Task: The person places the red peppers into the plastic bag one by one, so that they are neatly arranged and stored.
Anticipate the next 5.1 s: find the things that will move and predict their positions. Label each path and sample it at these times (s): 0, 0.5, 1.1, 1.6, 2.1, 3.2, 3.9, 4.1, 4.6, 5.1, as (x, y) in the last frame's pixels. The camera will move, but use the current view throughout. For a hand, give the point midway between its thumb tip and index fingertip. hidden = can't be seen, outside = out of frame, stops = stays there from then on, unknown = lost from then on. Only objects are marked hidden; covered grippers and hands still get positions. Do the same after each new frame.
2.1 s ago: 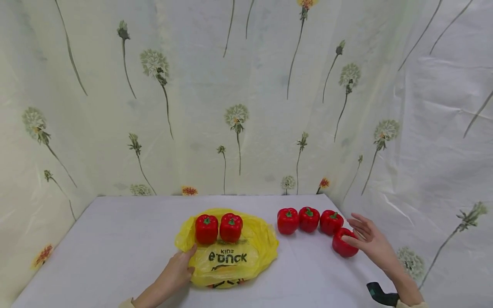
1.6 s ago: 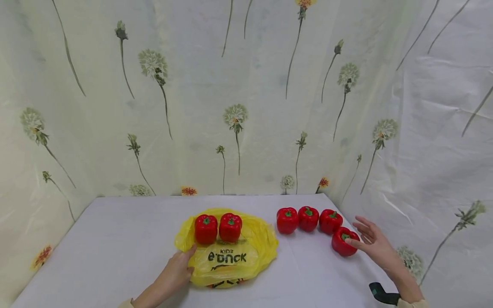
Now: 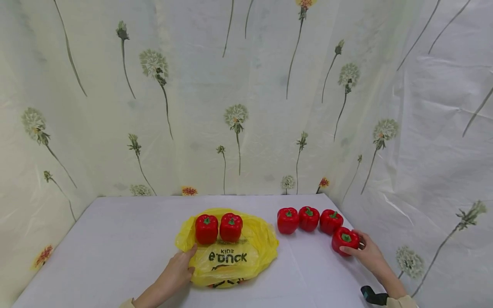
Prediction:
red bell pepper: (345, 242) (343, 243) (337, 242) (330, 240) (317, 235) (277, 219) (261, 220) (259, 220) (257, 223) (253, 229)
right hand: (353, 233) (351, 234) (346, 233) (339, 232) (326, 228) (288, 214) (272, 214) (270, 214) (266, 217) (263, 224)

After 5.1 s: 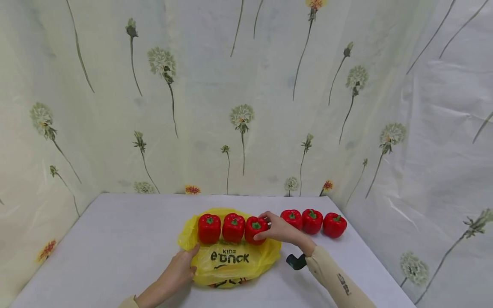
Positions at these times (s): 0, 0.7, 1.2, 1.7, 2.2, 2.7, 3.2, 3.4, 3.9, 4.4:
right hand: (266, 225) (264, 228) (264, 227) (265, 227) (267, 224) (271, 223) (277, 225) (283, 225) (301, 214) (305, 211)

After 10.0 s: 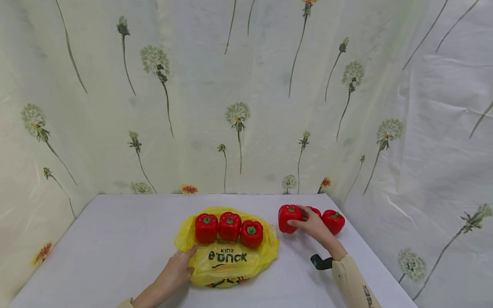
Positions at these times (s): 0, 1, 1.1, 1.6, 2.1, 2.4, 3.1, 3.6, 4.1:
red bell pepper: (290, 218) (281, 215) (281, 215) (274, 213) (255, 217) (247, 220) (232, 228) (218, 242) (213, 249)
right hand: (300, 211) (292, 208) (292, 208) (285, 207) (267, 211) (258, 214) (242, 221) (230, 233) (226, 239)

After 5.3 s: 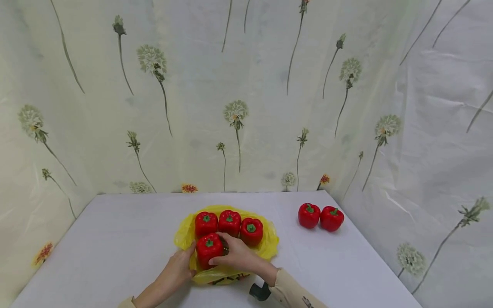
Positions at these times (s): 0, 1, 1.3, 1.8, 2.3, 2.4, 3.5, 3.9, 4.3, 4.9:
right hand: (223, 243) (232, 231) (236, 229) (249, 229) (263, 226) (266, 225) (296, 212) (306, 206) (314, 203) (319, 205)

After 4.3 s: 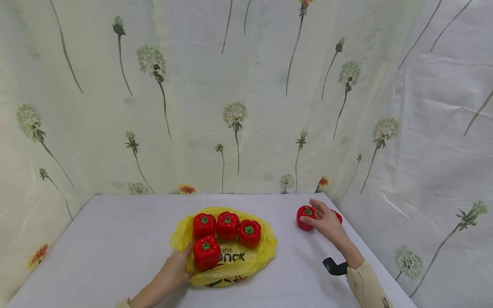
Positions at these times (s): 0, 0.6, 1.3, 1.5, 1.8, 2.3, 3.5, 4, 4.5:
red bell pepper: (307, 217) (307, 217) (307, 216) (307, 217) (304, 216) (305, 217) (301, 216) (296, 214) (286, 214)
right hand: (313, 205) (318, 208) (315, 209) (314, 210) (314, 212) (315, 214) (312, 213) (306, 210) (296, 210)

